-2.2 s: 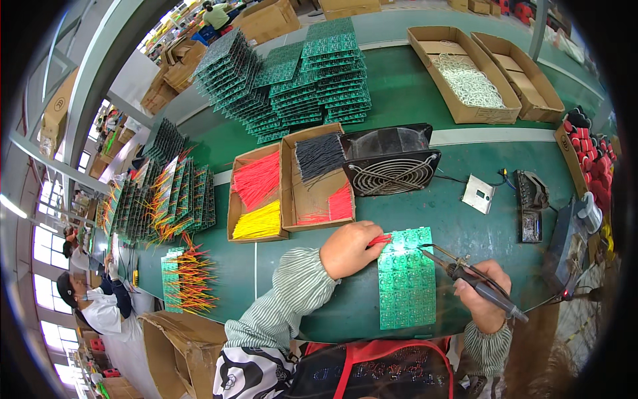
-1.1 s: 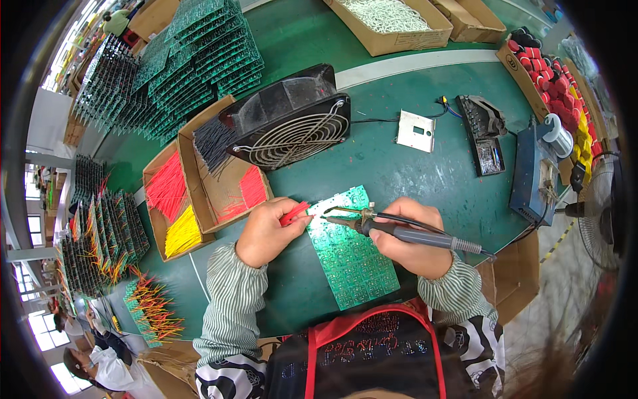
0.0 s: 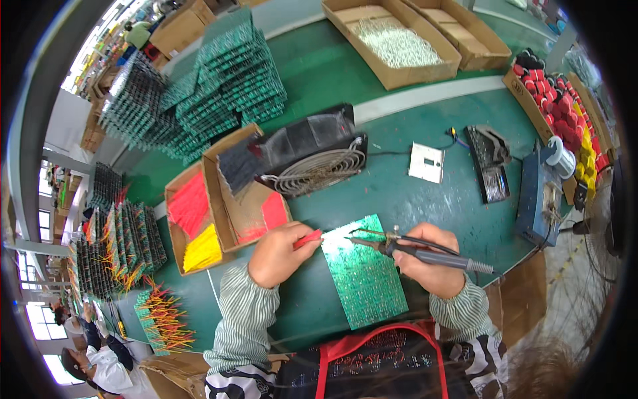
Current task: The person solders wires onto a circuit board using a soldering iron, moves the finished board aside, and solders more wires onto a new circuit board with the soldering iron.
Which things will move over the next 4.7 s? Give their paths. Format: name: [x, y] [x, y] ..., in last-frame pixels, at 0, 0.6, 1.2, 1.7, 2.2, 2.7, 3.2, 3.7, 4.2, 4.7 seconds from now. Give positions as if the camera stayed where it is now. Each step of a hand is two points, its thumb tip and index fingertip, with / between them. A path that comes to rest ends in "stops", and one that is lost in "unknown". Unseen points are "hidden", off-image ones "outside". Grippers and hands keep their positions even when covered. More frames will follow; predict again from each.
grey soldering iron: [423, 255] [435, 258] [426, 253] [423, 252] [439, 251] [436, 248] [445, 249] [452, 248] [450, 246] [446, 267]
bunch of red wires: [308, 238] [329, 234] [327, 233] [328, 232] [309, 216] [344, 227] [324, 212] [361, 222] [359, 223] [299, 228]
left hand: [311, 240]/[304, 235] [335, 240]/[329, 235] [337, 239]/[331, 234] [337, 240]/[331, 233] [313, 219]/[309, 215] [352, 234]/[348, 229] [322, 216]/[321, 211] [368, 227]/[361, 224] [367, 227]/[360, 223] [303, 232]/[300, 227]
right hand: [396, 256]/[406, 248] [411, 256]/[419, 251] [402, 253]/[411, 246] [398, 252]/[409, 244] [416, 251]/[424, 244] [413, 248]/[421, 241] [423, 249]/[430, 243] [430, 245]/[437, 240] [429, 244]/[435, 238] [425, 267]/[433, 259]

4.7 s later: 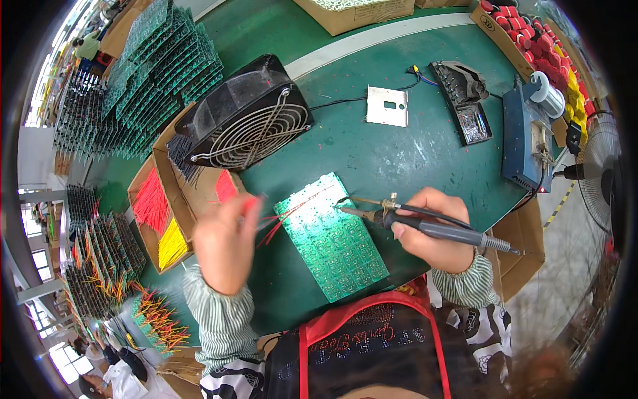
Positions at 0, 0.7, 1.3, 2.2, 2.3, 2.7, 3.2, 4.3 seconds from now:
grey soldering iron: [423, 226] [385, 242] [390, 241] [403, 237] [403, 236] [412, 238] [422, 232] [439, 228]
bunch of red wires: [250, 203] [282, 233] [284, 233] [300, 223] [300, 223] [266, 218] [316, 217] [328, 211]
left hand: [255, 208]/[251, 203] [294, 236]/[287, 231] [296, 237]/[289, 234] [308, 229]/[303, 223] [307, 228]/[303, 223] [266, 218]/[263, 215] [325, 220]/[316, 217] [333, 212]/[325, 206]
right hand: [396, 229]/[405, 217] [360, 246]/[369, 233] [365, 244]/[375, 234] [376, 239]/[385, 228] [376, 239]/[385, 228] [385, 239]/[394, 228] [397, 234]/[406, 223] [414, 229]/[423, 220]

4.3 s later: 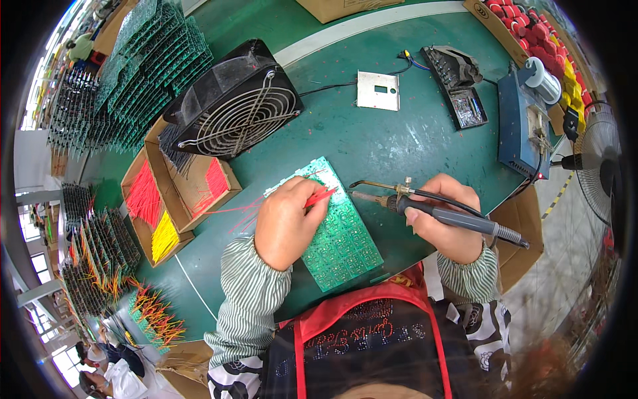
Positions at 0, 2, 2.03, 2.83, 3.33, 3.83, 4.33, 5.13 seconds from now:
grey soldering iron: [435, 212] [392, 248] [393, 248] [412, 248] [407, 244] [405, 243] [420, 243] [424, 238]
bunch of red wires: [319, 197] [286, 241] [286, 241] [296, 238] [301, 232] [298, 231] [298, 236] [320, 223]
left hand: [325, 197]/[317, 192] [298, 243]/[291, 243] [298, 243]/[291, 243] [304, 241]/[297, 238] [310, 238]/[302, 233] [310, 236]/[302, 235] [298, 239]/[293, 231] [328, 227]/[320, 224]
right hand: [409, 213]/[418, 204] [366, 253]/[376, 243] [367, 253]/[377, 242] [387, 250]/[397, 240] [384, 248]/[393, 236] [381, 247]/[391, 237] [396, 244]/[405, 233] [400, 241]/[409, 230]

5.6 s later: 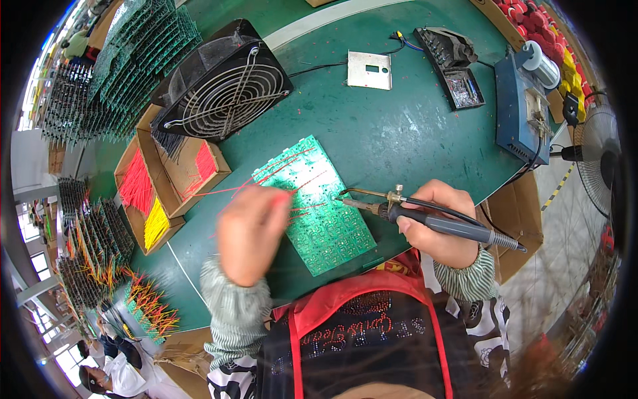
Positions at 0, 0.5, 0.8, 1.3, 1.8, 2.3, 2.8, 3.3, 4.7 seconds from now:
grey soldering iron: [429, 219] [440, 217] [434, 214] [444, 224] [398, 255] [393, 253] [407, 257] [412, 250] [428, 245]
bunch of red wires: [279, 199] [325, 199] [324, 198] [325, 201] [284, 246] [287, 245] [227, 233] [302, 240] [320, 227]
left hand: [289, 205]/[284, 198] [330, 202]/[323, 198] [329, 203]/[323, 200] [321, 203]/[315, 198] [295, 249]/[289, 243] [298, 247]/[292, 244] [238, 237]/[234, 236] [312, 241]/[304, 238] [327, 231]/[320, 229]
right hand: [403, 222]/[412, 210] [413, 218]/[421, 207] [410, 217]/[418, 206] [419, 225]/[428, 213] [374, 260]/[385, 250] [369, 257]/[380, 247] [384, 260]/[394, 249] [389, 253]/[398, 242] [405, 246]/[414, 235]

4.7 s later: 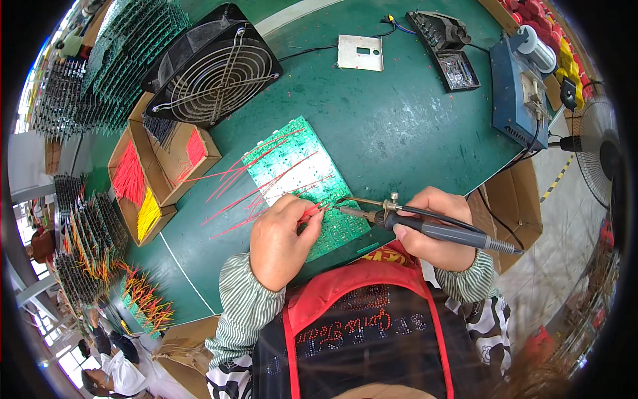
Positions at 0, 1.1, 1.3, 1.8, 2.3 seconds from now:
grey soldering iron: [424, 227] [440, 222] [449, 222] [416, 263] [402, 263]
bunch of red wires: [311, 211] [330, 201] [329, 202] [281, 238] [288, 258]
left hand: [319, 216]/[311, 214] [333, 207]/[325, 206] [332, 208]/[325, 207] [274, 245]/[270, 243] [297, 256]/[290, 256]
right hand: [400, 229]/[409, 217] [417, 222]/[425, 210] [424, 224]/[433, 213] [391, 264]/[402, 252] [378, 266]/[389, 255]

